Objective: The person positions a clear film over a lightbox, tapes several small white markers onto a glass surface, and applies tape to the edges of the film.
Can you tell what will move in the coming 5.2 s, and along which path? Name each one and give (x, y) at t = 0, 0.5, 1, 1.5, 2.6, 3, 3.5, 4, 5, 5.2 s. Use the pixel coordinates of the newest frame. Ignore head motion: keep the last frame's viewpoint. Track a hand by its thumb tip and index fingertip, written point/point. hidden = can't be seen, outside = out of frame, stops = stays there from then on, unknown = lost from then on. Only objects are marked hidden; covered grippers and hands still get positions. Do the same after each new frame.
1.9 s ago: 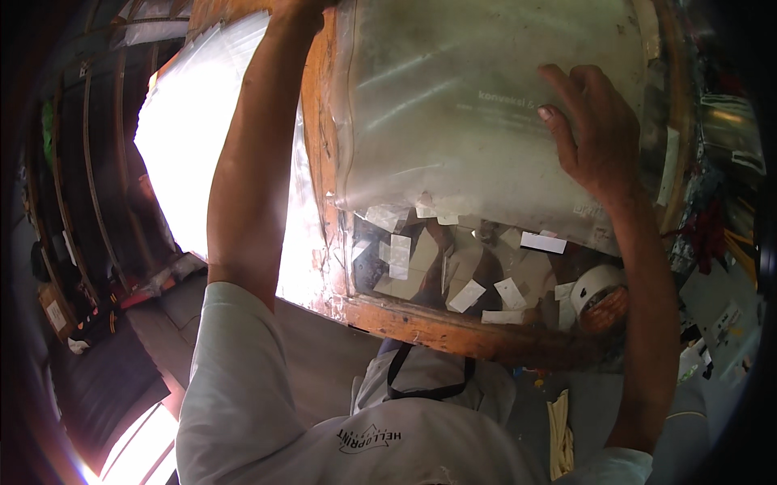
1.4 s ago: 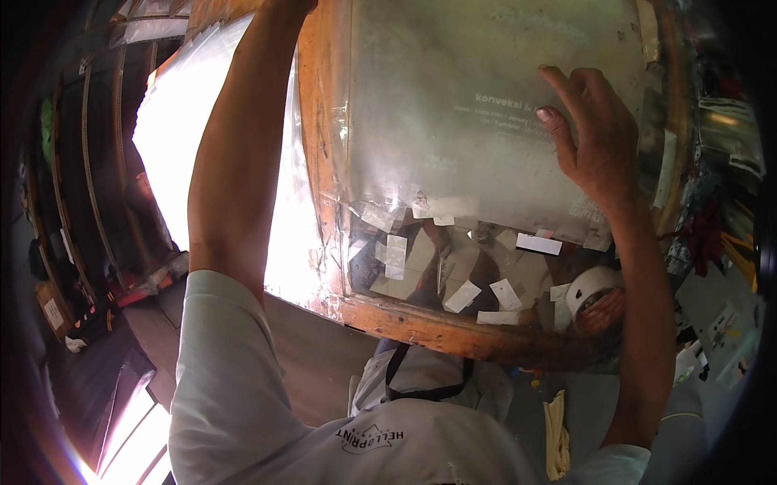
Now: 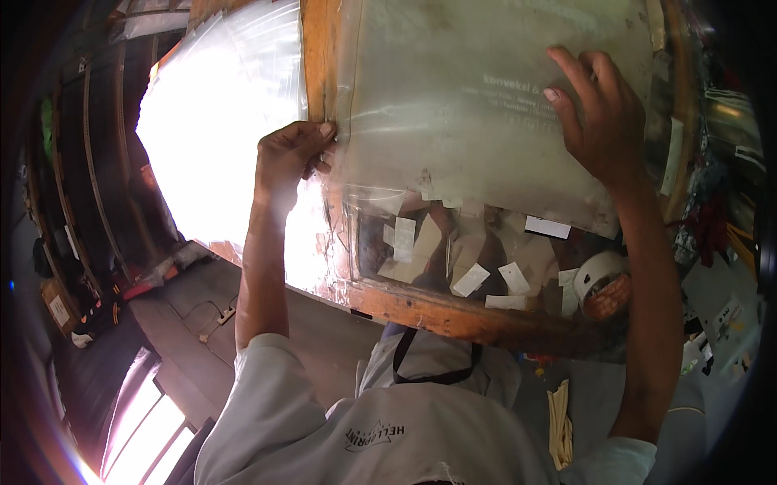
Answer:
clear printed plastic film: (492, 97) (490, 97) (496, 99) (497, 106) (498, 105) (506, 106) (503, 103) (502, 95) (495, 92) (495, 92)
left hand: (328, 126)/(330, 133) (316, 128)/(323, 138) (338, 153)/(308, 134) (354, 158)/(303, 128) (533, 208)/(535, 149) (525, 199)/(534, 149) (522, 199)/(526, 145) (525, 201)/(525, 148) (493, 142)/(473, 87) (466, 120)/(434, 61)
right hand: (554, 88)/(555, 54) (554, 90)/(556, 55) (554, 89)/(555, 54) (558, 88)/(562, 55) (576, 78)/(573, 62) (614, 64)/(600, 62) (627, 218)/(632, 201) (630, 223)/(631, 212) (558, 44)/(555, 20) (553, 41)/(551, 15)

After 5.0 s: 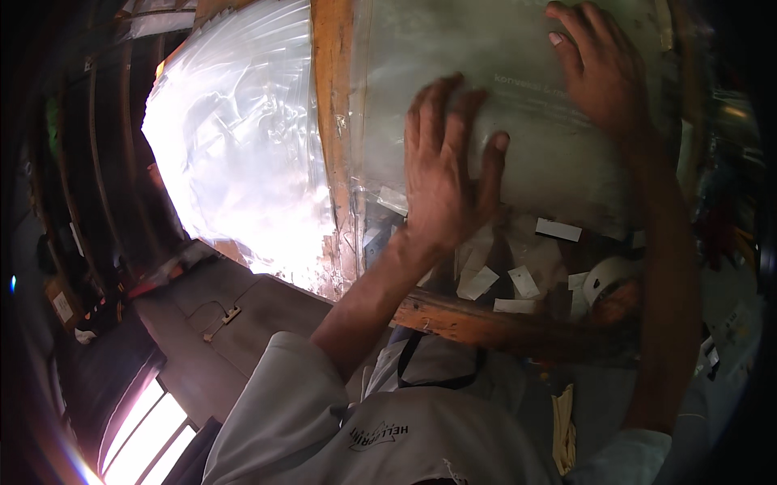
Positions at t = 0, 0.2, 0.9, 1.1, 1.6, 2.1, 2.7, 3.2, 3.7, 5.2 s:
left hand: (501, 142)/(479, 87) (473, 120)/(440, 60) (381, 125)/(354, 87) (430, 68)/(418, 48) outside outside (414, 97)/(394, 35) (385, 216)/(405, 176) outside (476, 147)/(456, 84)

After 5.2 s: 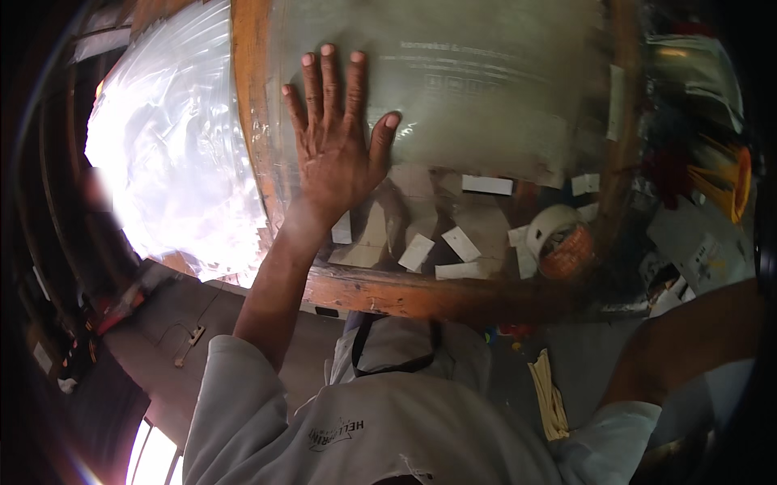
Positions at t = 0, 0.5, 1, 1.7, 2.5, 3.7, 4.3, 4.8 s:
clear tape roll with green core: hidden hidden hidden (674, 337) (674, 337) (672, 329) (671, 327) (668, 352)
left hand: (396, 116)/(372, 57) (457, 151)/(475, 120) (475, 176)/(482, 153) (293, 53)/outside unknown

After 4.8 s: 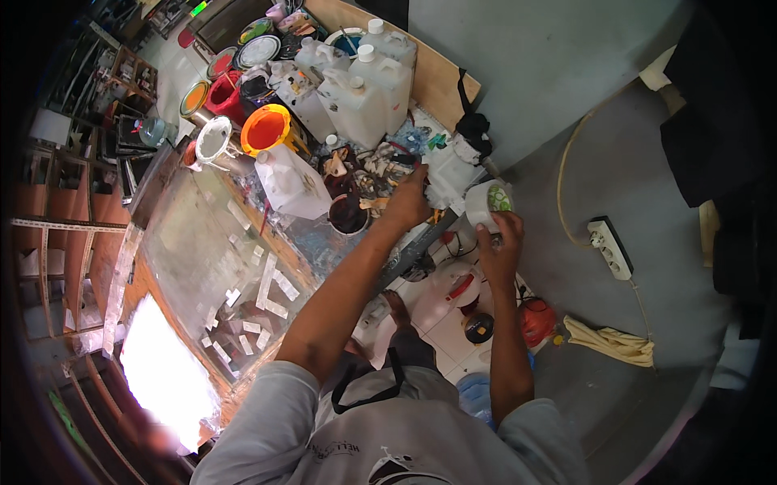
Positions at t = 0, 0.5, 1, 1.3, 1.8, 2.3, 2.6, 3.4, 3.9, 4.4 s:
clear tape roll with green core: (490, 202) (400, 309) (336, 428) (322, 412) (323, 402) (325, 404) (325, 408) (326, 408) (315, 458) (313, 482)
red utility knife: hidden hidden hidden hidden hidden (394, 305) (421, 337) (294, 370) (304, 384) (310, 427)
strip of clear tape: hidden hidden (285, 393) (284, 387) (280, 383) (280, 377) (273, 376) (267, 381) stops
left hand: (424, 202)/(424, 165) (379, 298)/(379, 294) (267, 371)/(269, 369) (265, 364)/(257, 360) (316, 392)/(312, 384) (315, 391)/(317, 384) (319, 389)/(322, 381) (322, 391)/(327, 386) (332, 441)/(333, 435) (332, 467)/(335, 462)
right hand: (478, 230)/(488, 216) (426, 330)/(424, 313) (339, 407)/(348, 396) (334, 401)/(338, 392) (339, 394)/(341, 385) (389, 300)/(391, 301) (430, 339)/(427, 339) (295, 367)/(295, 361) (321, 394)/(320, 387) (307, 430)/(327, 433)

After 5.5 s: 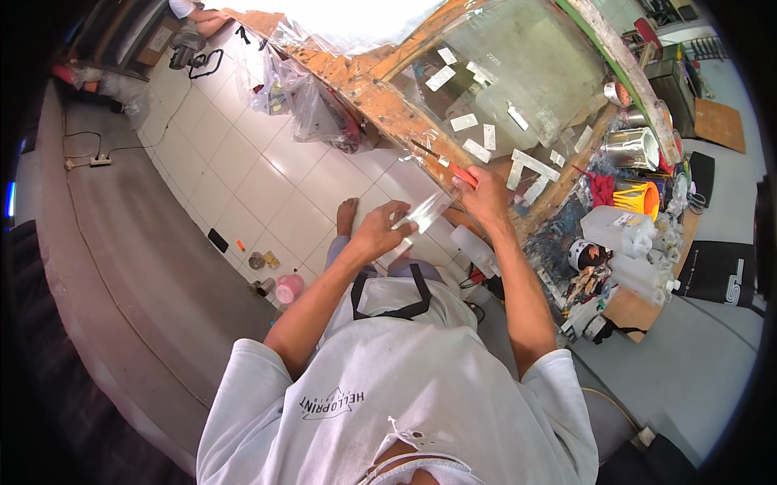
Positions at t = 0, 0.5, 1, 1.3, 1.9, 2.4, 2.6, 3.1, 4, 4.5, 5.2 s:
clear tape roll with green core: (396, 242) (398, 243) (405, 237) (378, 234) (389, 242) (398, 280) (424, 297) (583, 323) stops
red utility knife: (452, 167) (480, 176) (451, 221) (454, 296) (460, 273) hidden hidden hidden hidden hidden hidden
strip of clear tape: (429, 211) (440, 196) (445, 181) (445, 181) (445, 181) (445, 181) (445, 181) (445, 181) (475, 220) (485, 195) (508, 162)
left hand: (412, 233)/(407, 212) (416, 216)/(415, 214) (406, 216)/(403, 214) (384, 220)/(384, 215) (397, 230)/(402, 223) (431, 255)/(452, 230) (459, 278)/(485, 236) (473, 261)/(467, 258) (470, 212)/(461, 208) (492, 180)/(492, 169) (508, 131)/(512, 127)
right hand: (454, 181)/(462, 180) (469, 184)/(486, 179) (456, 234)/(463, 231) (458, 303)/(460, 308) (460, 269)/(458, 264) (430, 265)/(435, 264) (448, 285)/(450, 275) (572, 322)/(580, 323) (502, 214)/(487, 197) (499, 202)/(498, 205) (538, 174)/(530, 175)

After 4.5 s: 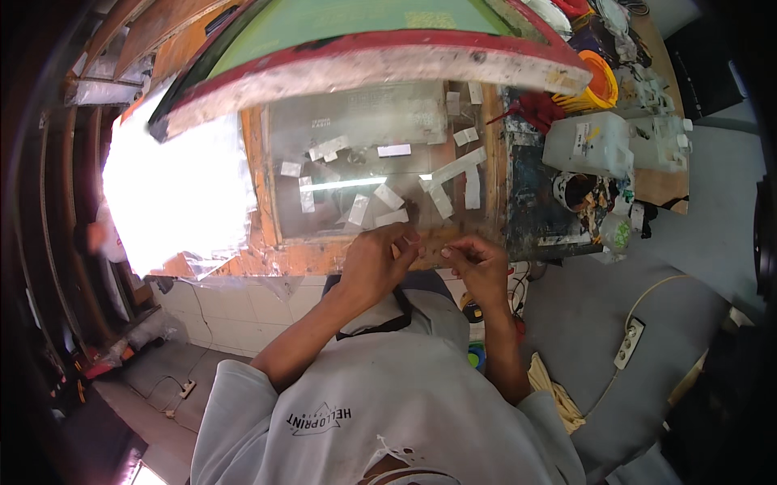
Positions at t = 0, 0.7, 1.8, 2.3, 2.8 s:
strip of clear tape: (430, 250) (430, 177) (439, 178) hidden hidden
left hand: (418, 250)/(411, 235) (402, 156)/(403, 144) (435, 169)/(433, 154) (449, 190)/(442, 139) (479, 232)/(477, 175)
right hand: (444, 250)/(447, 248) (462, 168)/(456, 173) (456, 168)/(447, 170) (476, 184)/(463, 183) (510, 217)/(497, 209)

